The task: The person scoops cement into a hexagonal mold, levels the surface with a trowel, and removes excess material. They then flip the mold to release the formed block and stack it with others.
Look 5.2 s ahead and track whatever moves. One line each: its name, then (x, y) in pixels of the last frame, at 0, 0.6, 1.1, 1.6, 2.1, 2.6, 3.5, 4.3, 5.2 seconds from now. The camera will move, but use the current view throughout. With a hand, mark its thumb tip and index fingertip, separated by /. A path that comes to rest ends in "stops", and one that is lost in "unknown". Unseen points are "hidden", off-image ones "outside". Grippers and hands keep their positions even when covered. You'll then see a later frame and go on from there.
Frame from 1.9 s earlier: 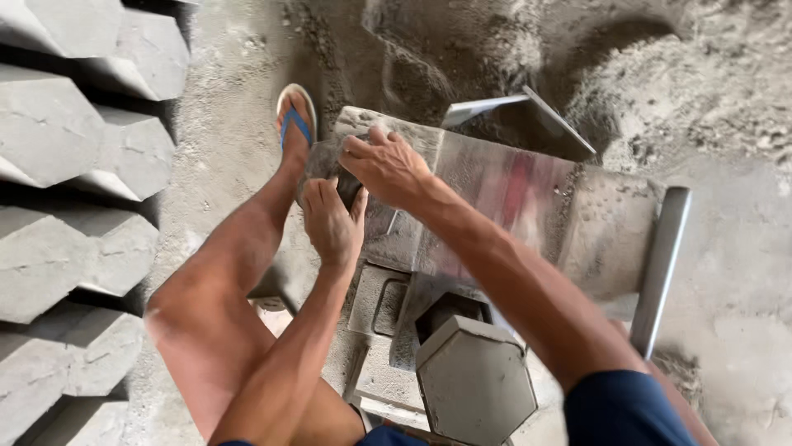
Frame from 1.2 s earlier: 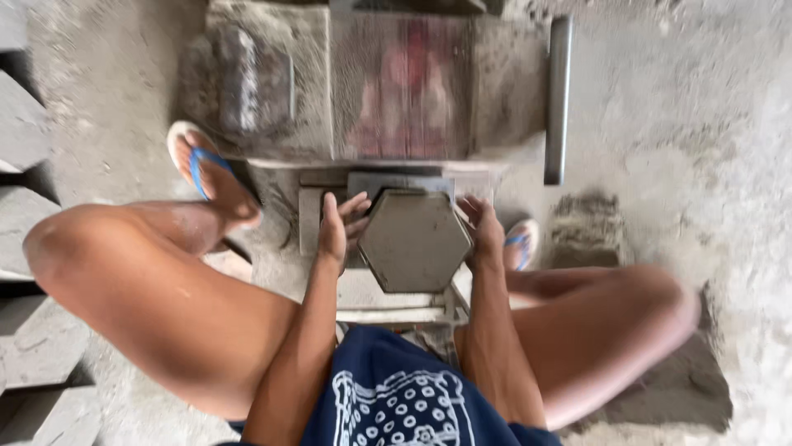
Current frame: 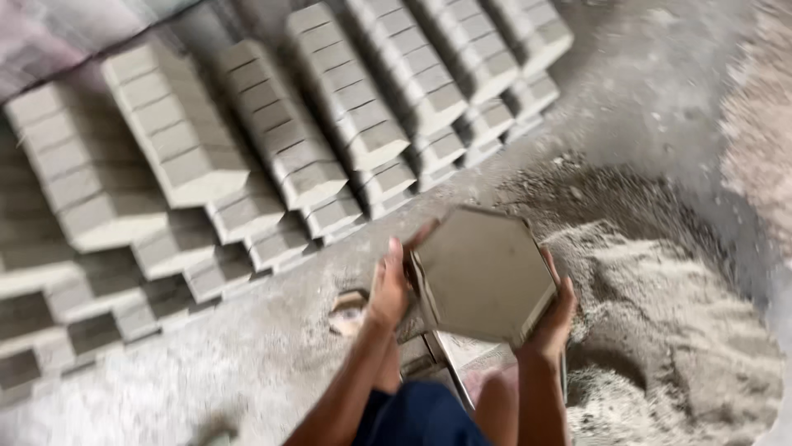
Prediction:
hexagonal concrete block: (484, 275) (311, 164) (271, 84) (255, 42) (255, 35) (255, 36) (249, 42) (249, 42) hidden
dark hexagonal base plate: hidden hidden hidden (280, 77) (278, 65) (278, 66) (281, 88) (275, 262) outside
left hand: (398, 244)/(433, 228) (233, 190)/(244, 166) (212, 108)/(235, 97) (211, 46)/(228, 47) (237, 60)/(236, 65) (237, 64)/(238, 72) (220, 73)/(236, 85) (278, 335)/(281, 323) outside
right hand: (565, 287)/(548, 253) (367, 122)/(348, 128) (317, 55)/(299, 60) (293, 27)/(296, 39) (279, 12)/(290, 33) (278, 14)/(294, 34) (303, 65)/(294, 69) (251, 227)/(245, 226) outside

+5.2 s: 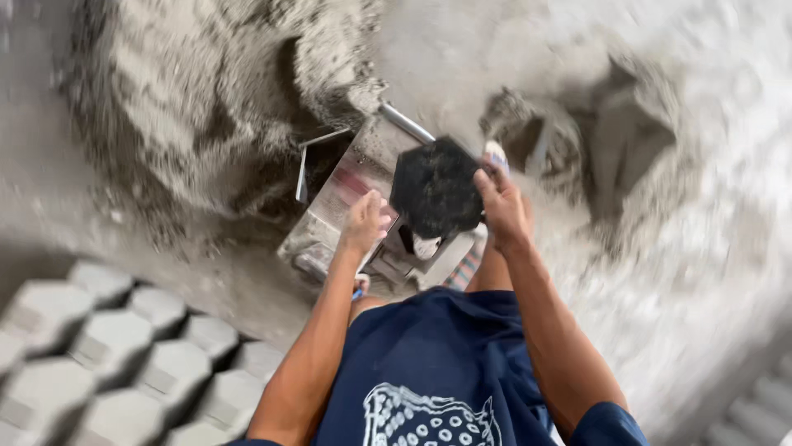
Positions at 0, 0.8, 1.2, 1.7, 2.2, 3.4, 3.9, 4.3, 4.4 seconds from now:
dark hexagonal base plate: (438, 188) (434, 189) (366, 197) stops
steel hexagonal mold with handles: (418, 248) (418, 248) (418, 248) (432, 236) (437, 246) (366, 197) stops
left hand: (379, 199)/(377, 200) (350, 141)/(330, 139) (377, 237)/(386, 244) (396, 264)/(400, 267) (391, 276)/(401, 280) (350, 259)/(345, 255) (360, 279)/(363, 277) (371, 280)/(373, 282) (388, 281)/(392, 283)
right hand: (481, 179)/(484, 167) (444, 168)/(440, 166) (414, 184)/(412, 179) (456, 197)/(458, 194) (469, 202)/(471, 201) (414, 154)/(409, 150) (476, 240)/(483, 241) (468, 235)/(476, 234) (460, 230)/(465, 228)

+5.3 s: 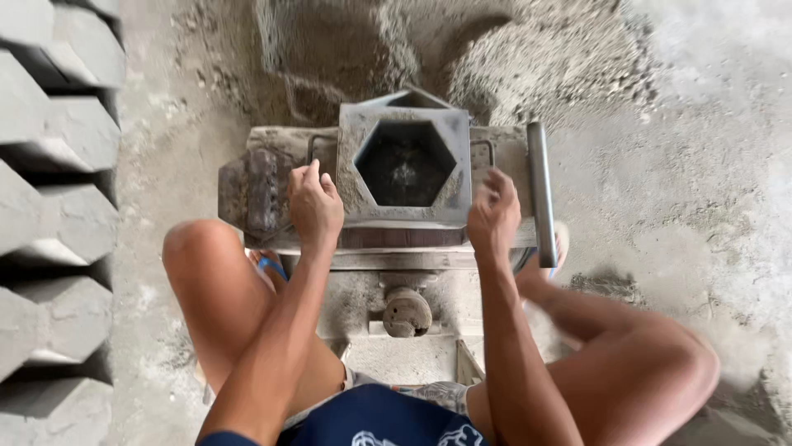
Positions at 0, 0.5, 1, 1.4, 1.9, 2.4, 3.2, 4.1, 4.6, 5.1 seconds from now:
steel hexagonal mold with handles: (405, 165) (400, 162) (396, 151) stops
flat metal scraper: (384, 99) (384, 99) (395, 78) outside (267, 26) (174, 123) (190, 37) (241, 43) (209, 120) (284, 47)
flat metal scraper: (429, 97) (429, 97) (425, 66) outside outside (239, 28) (236, 2) outside outside (292, 5)
left hand: (323, 184)/(316, 168) (344, 169)/(340, 191) (393, 90)/(384, 84) outside (251, 12)/(243, 22) (165, 120)/(165, 131) (205, 52)/(207, 55) (248, 59)/(249, 62) (199, 117)/(206, 126) (288, 64)/(288, 68)
right hand: (483, 197)/(489, 178) (493, 184)/(489, 185) (432, 90)/(440, 88) outside outside (251, 25)/(256, 22) (256, 2)/(263, 10) outside/(312, 5) outside (313, 12)/(315, 10)

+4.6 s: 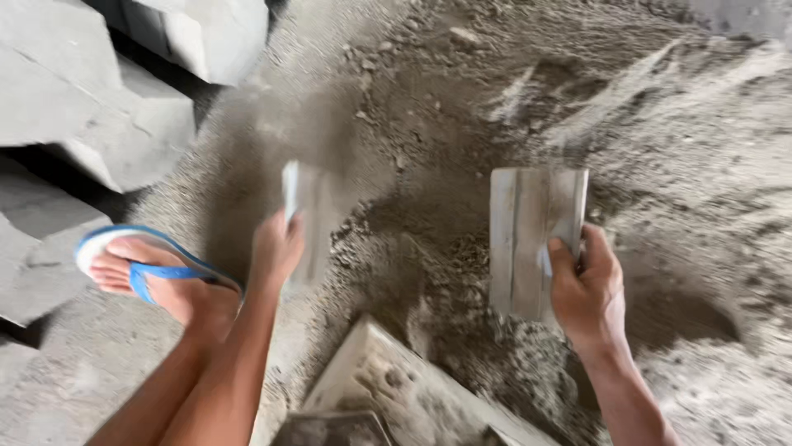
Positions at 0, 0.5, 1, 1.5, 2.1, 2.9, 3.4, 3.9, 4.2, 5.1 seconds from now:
flat metal scraper: (306, 225) (465, 209) (259, 341) (287, 302) (307, 163) (560, 167) (406, 206) (666, 328) outside outside
flat metal scraper: (536, 243) (553, 282) (416, 262) (442, 253) (555, 216) (630, 290) (602, 306) outside outside outside
left hand: (297, 224)/(297, 231) (457, 243)/(451, 241) (222, 274)/(217, 265) (96, 278)/(57, 301) (310, 168)/(312, 182) (543, 192)/(520, 210) (404, 236)/(398, 245) (638, 350)/(621, 353) outside outside/(764, 432)
right hand: (558, 249)/(560, 237) (570, 288)/(572, 280) (438, 264)/(437, 255) (457, 253)/(461, 244) (581, 218)/(571, 229) (659, 296)/(650, 289) (623, 311)/(618, 302) outside outside outside

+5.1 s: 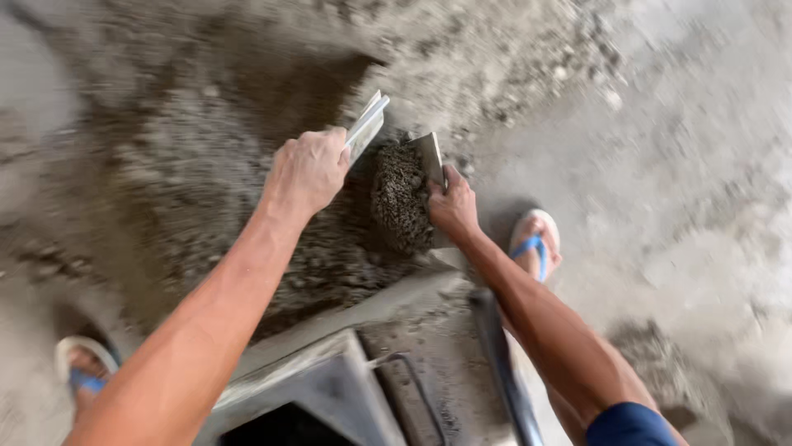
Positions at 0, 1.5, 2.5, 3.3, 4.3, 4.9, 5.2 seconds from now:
flat metal scraper: (363, 130) (110, 287) outside outside outside outside outside
flat metal scraper: (429, 167) (300, 206) outside outside outside outside outside
left hand: (348, 159)/(342, 160) (126, 336)/(139, 339) outside outside outside outside outside
right hand: (433, 188)/(438, 181) (310, 250)/(307, 243) outside outside outside outside outside

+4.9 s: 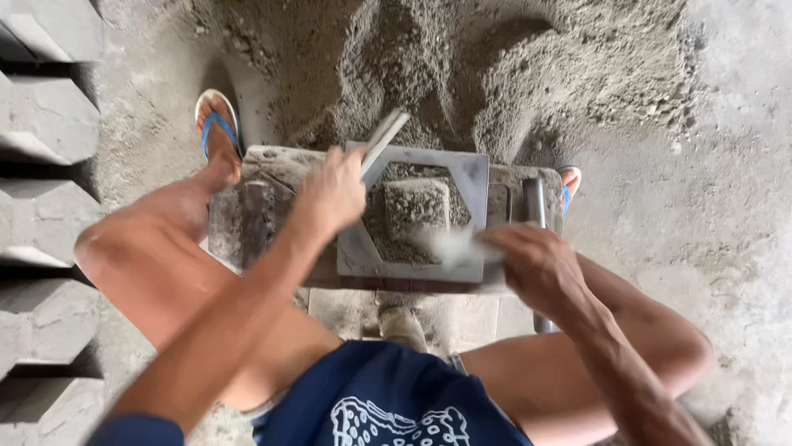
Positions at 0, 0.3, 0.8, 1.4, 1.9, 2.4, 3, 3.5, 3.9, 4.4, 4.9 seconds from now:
flat metal scraper: (381, 142) (417, 146) (407, 99) (385, 109) stops
flat metal scraper: (452, 245) (422, 229) (427, 107) (449, 123) stops
wooden hexagonal tamper: hidden hidden hidden hidden hidden (145, 397) (9, 359) (425, 210) (448, 204) (423, 226) (407, 228)
steel pipe: (537, 242) (537, 242) (537, 242) (537, 242) (537, 242) (537, 242) (537, 242) (537, 242) (542, 242) (646, 280) (472, 289)
left hand: (360, 191)/(363, 166) (373, 171)/(395, 152) (383, 123)/(386, 109) (329, 169)/(325, 174) (293, 174)/(290, 185) (199, 334)/(180, 319) (49, 333)/(31, 290) (468, 220)/(439, 180) (481, 229)/(460, 189) (458, 249)/(448, 203) (383, 240)/(374, 206)
right hand: (513, 256)/(478, 243) (461, 232)/(453, 237) (443, 129)/(446, 124) (500, 197)/(506, 182) (491, 189)/(497, 182) (137, 351)/(147, 352) (47, 329)/(26, 262) (541, 235)/(556, 235) (525, 245)/(541, 234) (632, 191)/(594, 229) (481, 249)/(462, 256)

